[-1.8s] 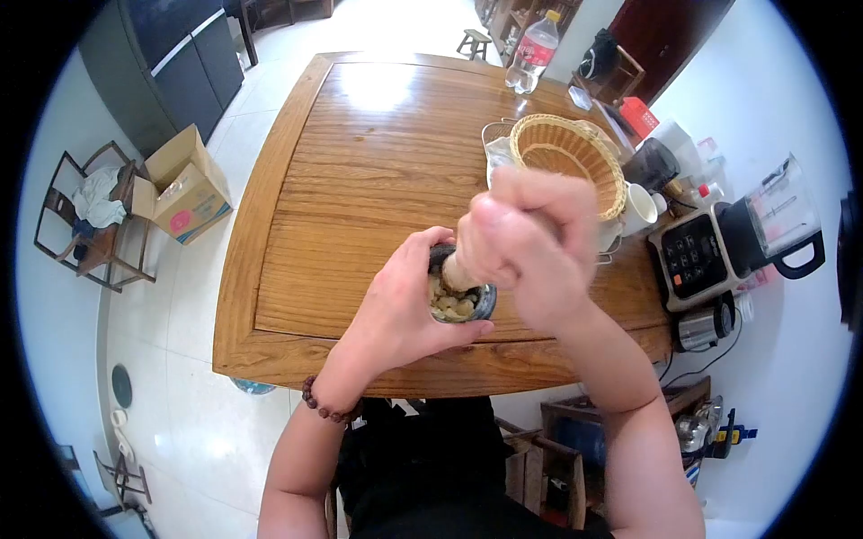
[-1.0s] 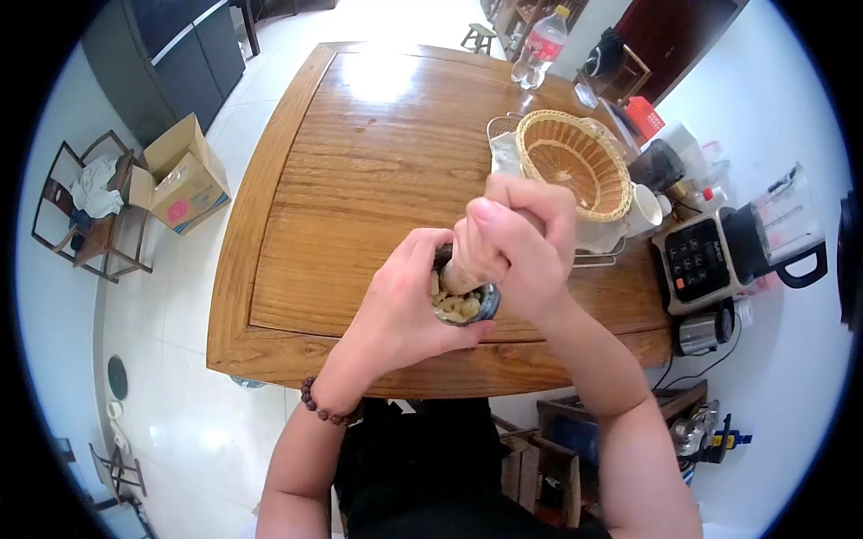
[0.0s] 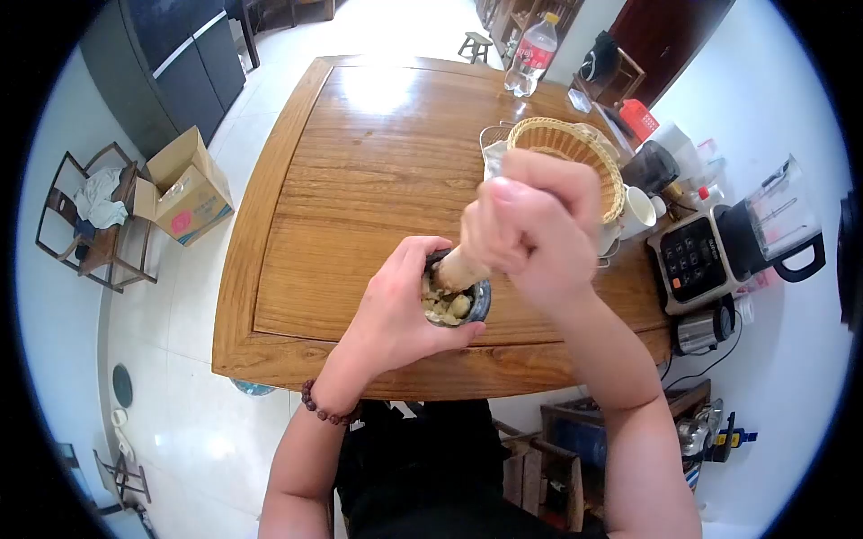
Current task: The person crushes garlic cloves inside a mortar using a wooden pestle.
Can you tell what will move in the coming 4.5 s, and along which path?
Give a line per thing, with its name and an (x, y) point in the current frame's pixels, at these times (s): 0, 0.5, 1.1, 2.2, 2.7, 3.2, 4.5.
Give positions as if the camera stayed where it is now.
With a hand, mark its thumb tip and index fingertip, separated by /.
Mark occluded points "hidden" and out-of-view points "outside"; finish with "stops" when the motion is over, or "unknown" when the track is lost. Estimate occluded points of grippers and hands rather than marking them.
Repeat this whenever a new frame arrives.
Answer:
wooden pestle: (471, 260) (465, 270) (456, 286) (456, 275) (487, 272) (477, 268) (478, 287)
left hand: (477, 323)/(451, 250) (476, 324)/(448, 245) (474, 319)/(447, 244) (473, 326)/(449, 250) (480, 332)/(440, 237) (479, 337)/(444, 239) (470, 354)/(432, 242)
right hand: (497, 178)/(525, 234) (502, 207)/(522, 260) (465, 236)/(489, 279) (456, 215)/(482, 258) (543, 182)/(559, 245) (503, 182)/(530, 245) (569, 197)/(586, 264)

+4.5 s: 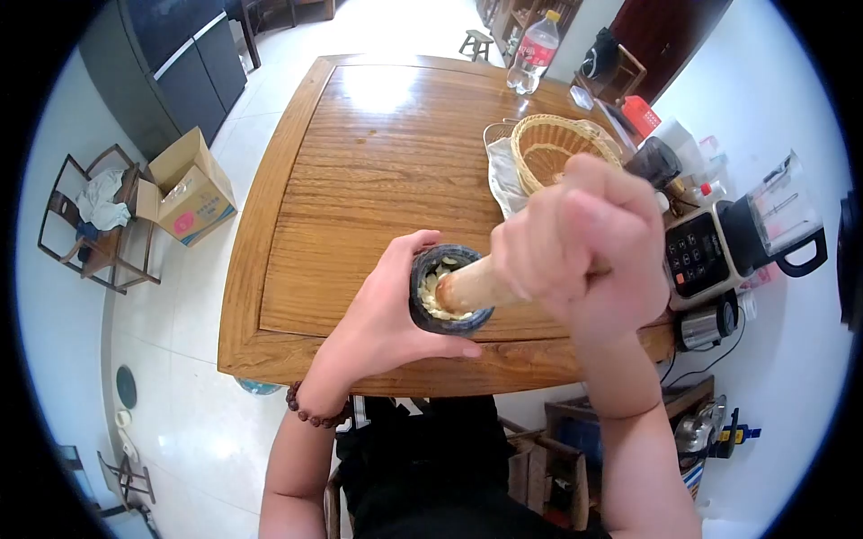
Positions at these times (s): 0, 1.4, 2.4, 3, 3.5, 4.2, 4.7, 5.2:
wooden pestle: (491, 280) (478, 267) (474, 267) (481, 262) (482, 264) (488, 265) (482, 275) (477, 276)
dark stone mortar: (452, 291) (464, 288) (468, 287) (468, 288) (468, 287) (465, 296) (468, 297) (470, 291)
left hand: (478, 350)/(439, 238) (491, 325)/(464, 247) (498, 314)/(470, 252) (496, 310)/(473, 249) (494, 311)/(470, 254) (484, 313)/(467, 259) (490, 311)/(471, 255) (495, 312)/(470, 256)
right hand: (579, 192)/(595, 258) (489, 198)/(514, 249) (467, 210)/(491, 252) (474, 201)/(493, 238) (485, 195)/(507, 241) (455, 240)/(480, 277) (465, 225)/(489, 262) (476, 214)/(500, 255)

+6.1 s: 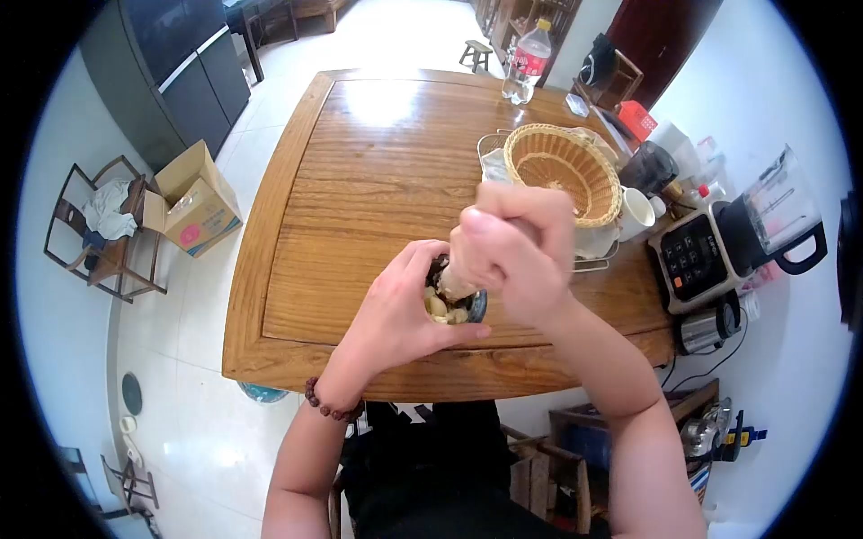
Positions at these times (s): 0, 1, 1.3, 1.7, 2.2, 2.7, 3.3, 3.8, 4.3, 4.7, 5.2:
wooden pestle: (465, 274) (485, 256) (491, 251) (474, 266) (465, 281) (451, 277) (459, 262) (468, 246) (469, 158) (460, 214) (459, 211)
dark stone mortar: (456, 294) (451, 275) (452, 285) (453, 290) (452, 291) (451, 288) (456, 276) (445, 280) (455, 276) stops
left hand: (483, 329)/(454, 252) (459, 332)/(454, 230) (447, 337)/(455, 241) (446, 338)/(457, 244) (444, 338)/(452, 243) (443, 332)/(452, 245) (447, 328)/(452, 245) (449, 341)/(449, 235) (462, 311)/(462, 237) (461, 313)/(461, 239) (461, 302)/(461, 239)
right hand: (465, 214)/(490, 260) (484, 279)/(501, 263) (487, 268)/(505, 252) (474, 284)/(495, 269) (463, 311)/(486, 293) (445, 304)/(467, 279) (427, 285)/(441, 281) (500, 213)/(479, 226) (526, 138)/(501, 227) (473, 217)/(471, 251) (456, 231)/(464, 251)

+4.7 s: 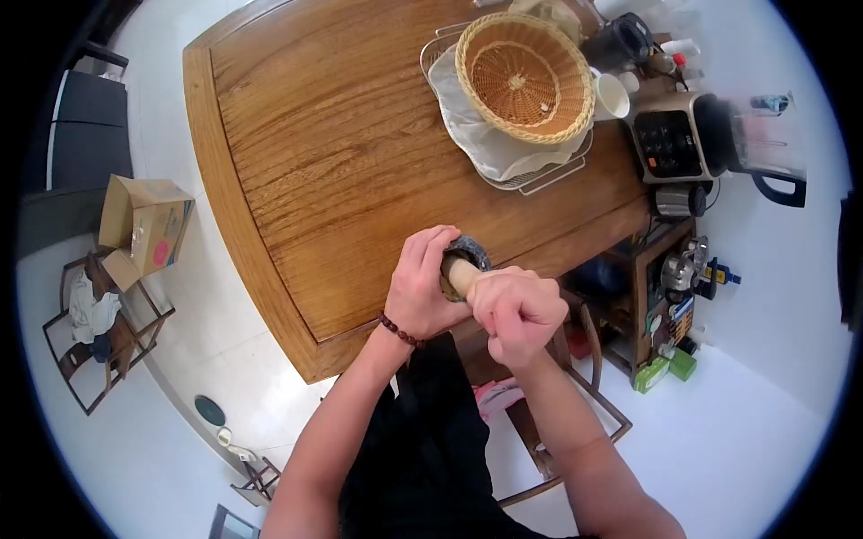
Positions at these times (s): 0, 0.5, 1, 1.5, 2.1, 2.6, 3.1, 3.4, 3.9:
wooden pestle: (472, 282) (470, 281) (468, 285) (482, 283) (514, 298) (479, 270) (461, 290) (485, 331) (488, 342)
dark stone mortar: (464, 268) (464, 265) (462, 266) (465, 265) (464, 273) (457, 271) (455, 278) stops
left hand: (475, 288)/(456, 232) (472, 281)/(456, 231) (473, 286)/(457, 232) (474, 279)/(456, 226) (481, 309)/(454, 230) (478, 313)/(447, 230) (476, 312)/(447, 239) (488, 318)/(457, 247) (481, 304)/(455, 244)
right hand: (487, 293)/(492, 318) (479, 317)/(491, 333) (493, 339)/(497, 353) (515, 336)/(514, 355) (588, 310)/(576, 336) (520, 259)/(532, 287) (498, 274)/(519, 279) (493, 300)/(511, 294) (497, 321)/(514, 315)

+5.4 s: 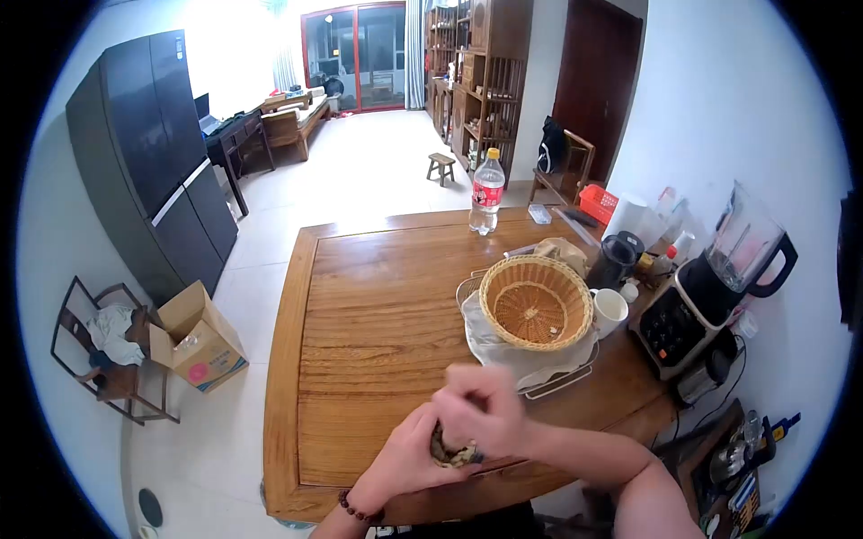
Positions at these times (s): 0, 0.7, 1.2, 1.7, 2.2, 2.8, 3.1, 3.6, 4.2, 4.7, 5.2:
wooden pestle: (458, 430) (449, 440) (455, 444) (457, 436) (446, 445) (462, 436) (482, 427) (444, 437) (440, 434) (444, 444) (453, 435)
left hand: (476, 472)/(461, 420) (477, 464)/(455, 416) (477, 464)/(455, 410) (477, 465)/(454, 411) (475, 467)/(457, 416) (474, 465)/(453, 411) stops
right hand: (444, 404)/(462, 422) (434, 397)/(452, 419) (450, 412)/(477, 433) (474, 389)/(503, 415) (428, 413)/(461, 427) (496, 384)/(517, 408) (527, 365)/(545, 391) (441, 394)/(471, 419) (434, 399)/(466, 416) (444, 414)/(476, 429) (482, 389)/(511, 416)

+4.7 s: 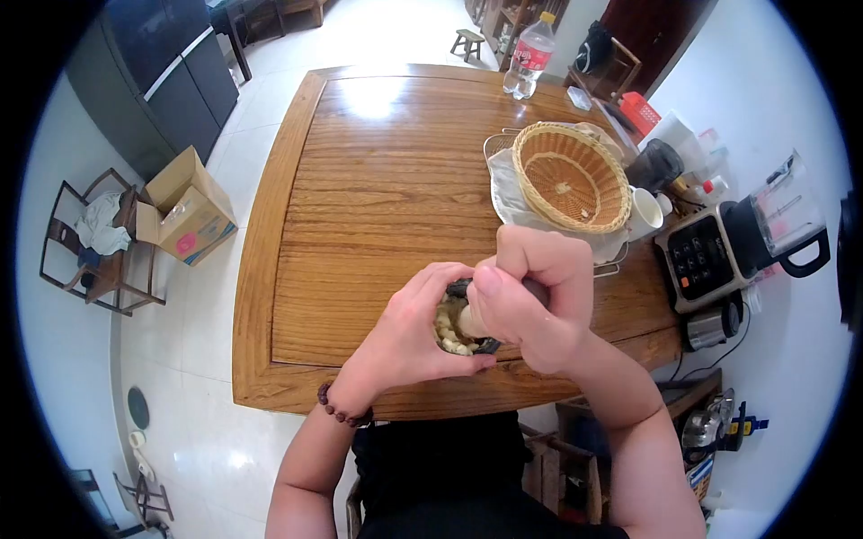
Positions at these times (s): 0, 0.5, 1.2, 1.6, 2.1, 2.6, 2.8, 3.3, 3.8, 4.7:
wooden pestle: (481, 315) (511, 300) (500, 322) (498, 296) (479, 305) (471, 294) (470, 288) (467, 300) (498, 291) (444, 278)
left hand: (489, 358)/(476, 275) (492, 367)/(476, 270) (489, 378)/(468, 266) (489, 372)/(469, 267) (445, 242)/(514, 190) (470, 332)/(482, 300) (469, 328)/(471, 300) (468, 327)/(472, 297) (467, 385)/(489, 271) (467, 370)/(477, 271)
right hand: (491, 267)/(529, 299) (576, 224)/(605, 280) (527, 259)/(566, 306) (515, 223)/(551, 272) (456, 259)/(500, 286) (453, 261)/(506, 276) (458, 284)/(515, 282) (444, 291)/(496, 297) (548, 237)/(583, 277) (440, 300)/(501, 290)

